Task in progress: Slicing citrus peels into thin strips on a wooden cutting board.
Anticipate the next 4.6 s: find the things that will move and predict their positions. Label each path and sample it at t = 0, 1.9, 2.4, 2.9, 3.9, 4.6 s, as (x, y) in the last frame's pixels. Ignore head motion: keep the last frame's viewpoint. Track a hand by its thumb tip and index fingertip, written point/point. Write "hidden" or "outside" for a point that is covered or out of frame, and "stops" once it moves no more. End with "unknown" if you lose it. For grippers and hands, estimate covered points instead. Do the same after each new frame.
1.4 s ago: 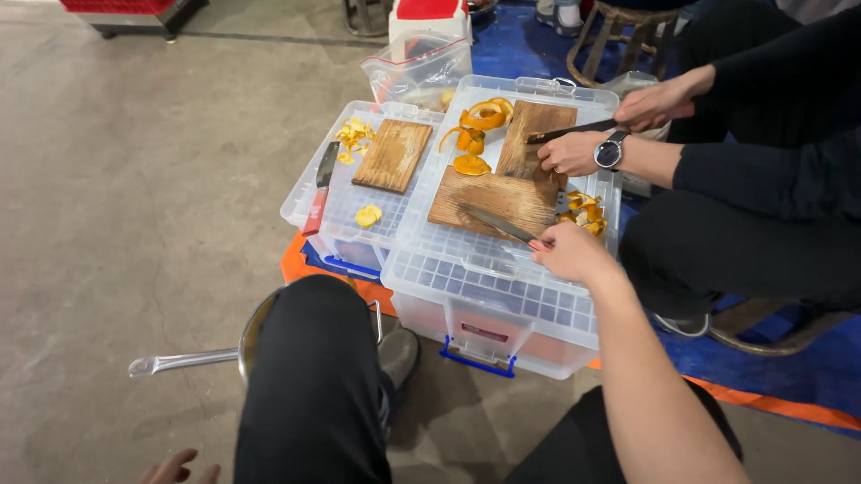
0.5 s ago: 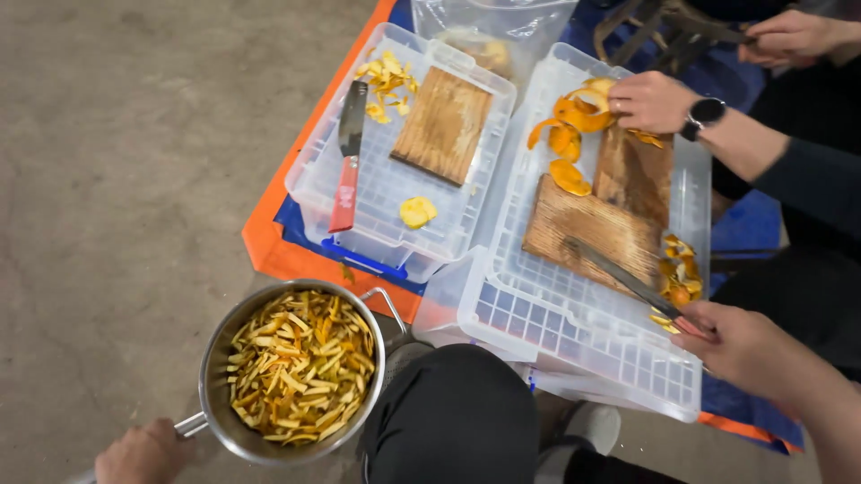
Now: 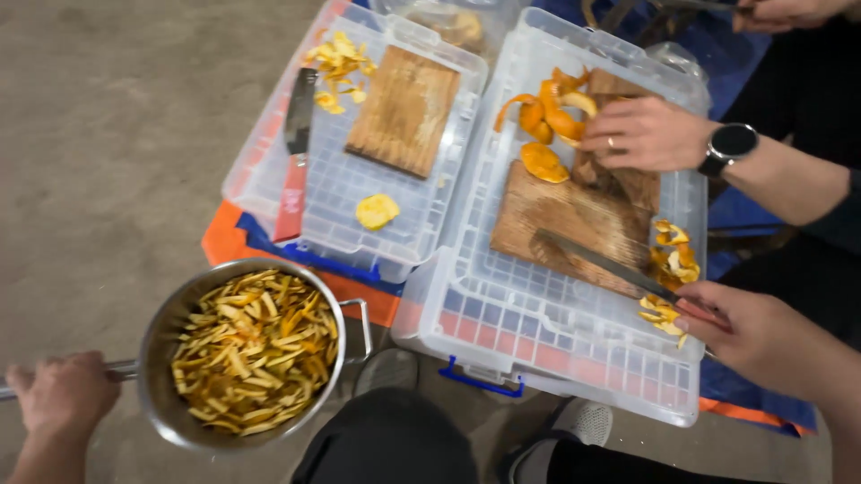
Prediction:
steel saucepan of peel strips: (242, 354) (280, 296) stops
knife with red handle: (643, 284) (663, 227) (773, 225) (722, 214) (754, 175) (689, 199)
long spiral orange peel: (566, 105) (566, 105) (566, 105) (566, 105) (687, 111) (622, 167)
right hand: (683, 325)/(677, 303) (702, 267)/(689, 260) (798, 275)/(830, 311) (750, 264)/(730, 239) (771, 234)/(753, 212) (652, 243)/(651, 215)

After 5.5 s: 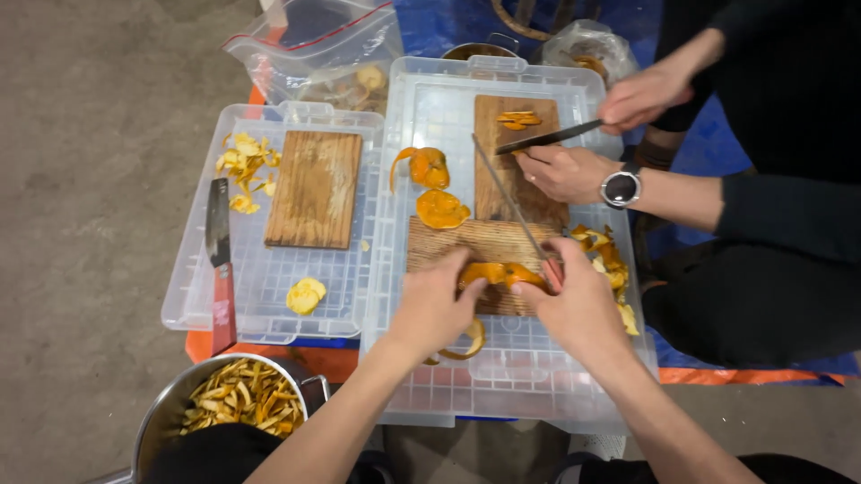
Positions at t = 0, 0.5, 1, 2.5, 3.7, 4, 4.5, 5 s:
knife with red handle: (525, 229) (552, 254) (510, 224) (534, 308) (517, 329) (513, 332) (500, 332) (542, 306)
long spiral orange peel: (474, 285) (456, 300) (459, 293) (420, 294) (441, 311) (443, 311) (444, 314) (456, 304)
left hand: (481, 285)/(466, 254) (456, 295)/(453, 273) (467, 317)/(482, 290) (461, 320)/(477, 278) (464, 281)/(463, 282) (463, 280)/(452, 284) (467, 281)/(457, 285) (464, 292)/(469, 264)
right hand: (515, 287)/(544, 245) (513, 285)/(545, 243) (511, 266)/(533, 231) (547, 350)/(555, 359) (528, 367)/(536, 375) (524, 370)/(532, 380) (541, 394)/(524, 381) (550, 338)/(561, 354)

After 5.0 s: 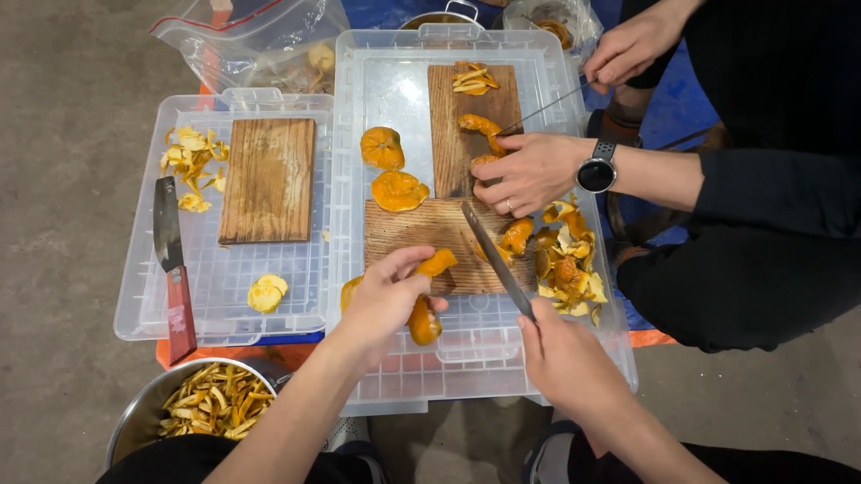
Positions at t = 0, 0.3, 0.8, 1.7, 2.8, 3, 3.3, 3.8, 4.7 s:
knife with red handle: (513, 289) (526, 263) (509, 241) (490, 301) (519, 265) (538, 244) (522, 246) (474, 304) (470, 297)
long spiral orange peel: (420, 296) (449, 300) (443, 282) (429, 291) (459, 310) (460, 306) (441, 276) (407, 302) (405, 304)
left hand: (427, 283)/(434, 252) (463, 319)/(478, 283) (448, 293)/(451, 282) (444, 266)/(438, 270) (468, 320)/(478, 294) (452, 322)/(470, 310) (431, 293)/(440, 285) (419, 264)/(403, 292) (420, 264)/(403, 287)
right hand: (522, 321)/(535, 337) (499, 291)/(512, 296) (497, 284)/(513, 278) (498, 338)/(509, 351) (490, 295)/(504, 305) (504, 278)/(510, 282) (498, 278)/(499, 279) (485, 338)/(497, 340) (488, 331)/(502, 344)

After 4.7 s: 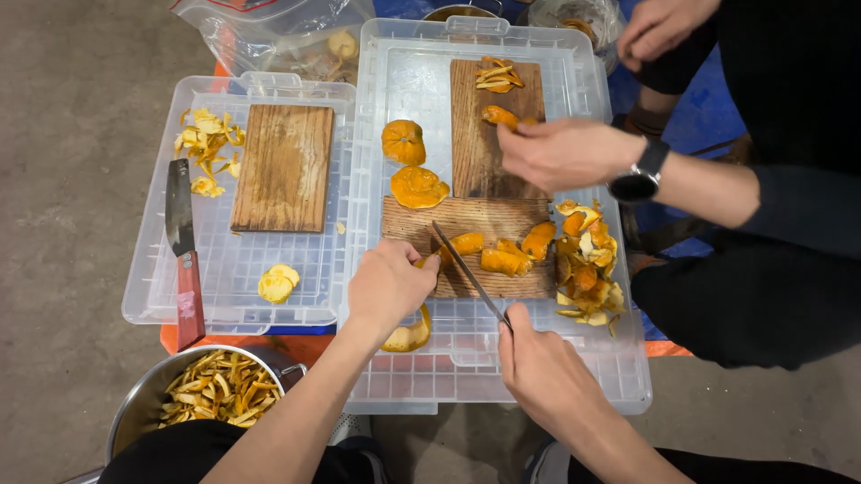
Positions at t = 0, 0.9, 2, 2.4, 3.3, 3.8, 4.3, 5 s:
long spiral orange peel: (417, 298) (417, 296) (402, 302) (426, 274) (428, 274) (427, 274) (429, 287) (434, 278)
left hand: (435, 259)/(416, 282) (435, 258)/(418, 283) (395, 291)/(405, 309) (419, 268)/(415, 284) (422, 267)/(413, 286) (426, 271)/(415, 277) (434, 256)/(429, 279) (443, 281)/(420, 270)

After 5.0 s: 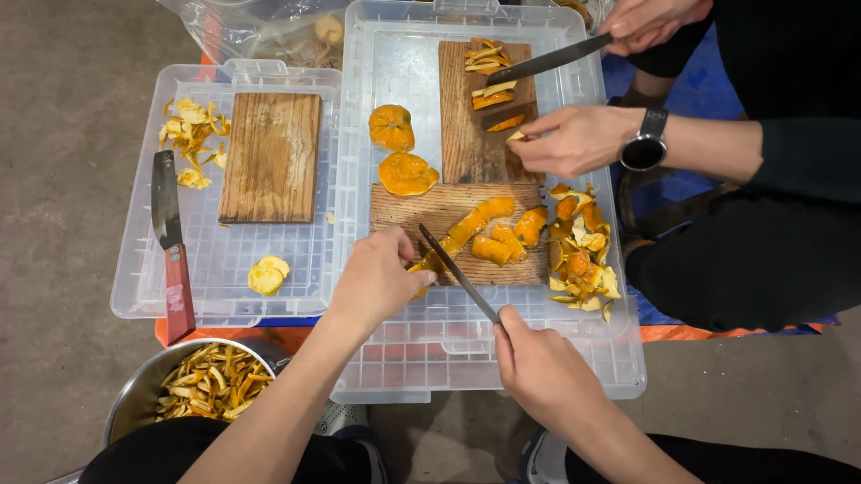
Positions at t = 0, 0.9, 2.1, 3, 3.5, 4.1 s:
long spiral orange peel: (424, 273) (415, 275) (403, 261) (400, 274) (402, 270) (415, 258)
left hand: (433, 276)/(409, 265) (406, 271)/(405, 277) (414, 276)/(414, 267) (402, 277)/(394, 280) (405, 277)/(386, 283) (409, 270)/(416, 246)

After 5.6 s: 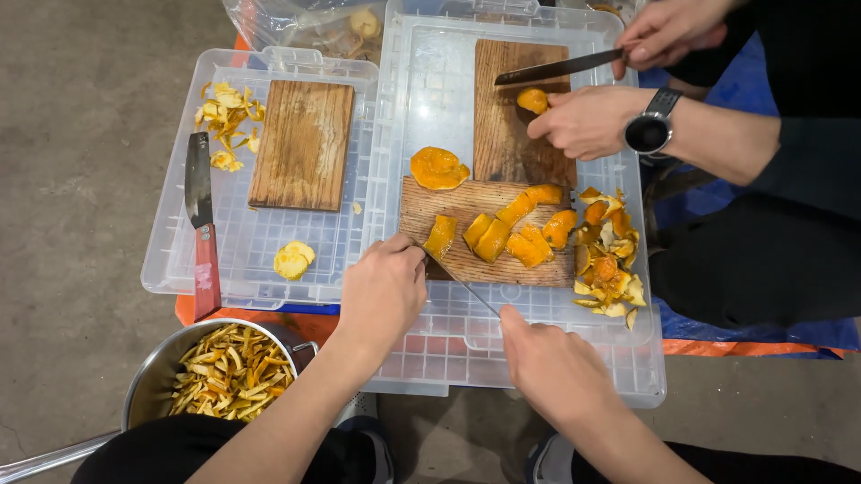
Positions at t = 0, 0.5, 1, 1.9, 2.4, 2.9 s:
knife with red handle: (478, 297) (499, 289) (477, 304) (473, 309) (472, 305) (467, 300)
long spiral orange peel: (428, 249) (425, 260) (400, 265) (415, 270) stops
left hand: (416, 262)/(412, 276) (413, 267)/(419, 263) (376, 283)/(389, 246) (422, 267)/(426, 276) (417, 268)/(401, 265) (421, 268)/(397, 261)
right hand: (514, 340)/(521, 343) (508, 322)/(516, 345) (498, 340)/(513, 358) (494, 347)/(506, 359) (495, 344)/(504, 351) (487, 334)/(498, 343)

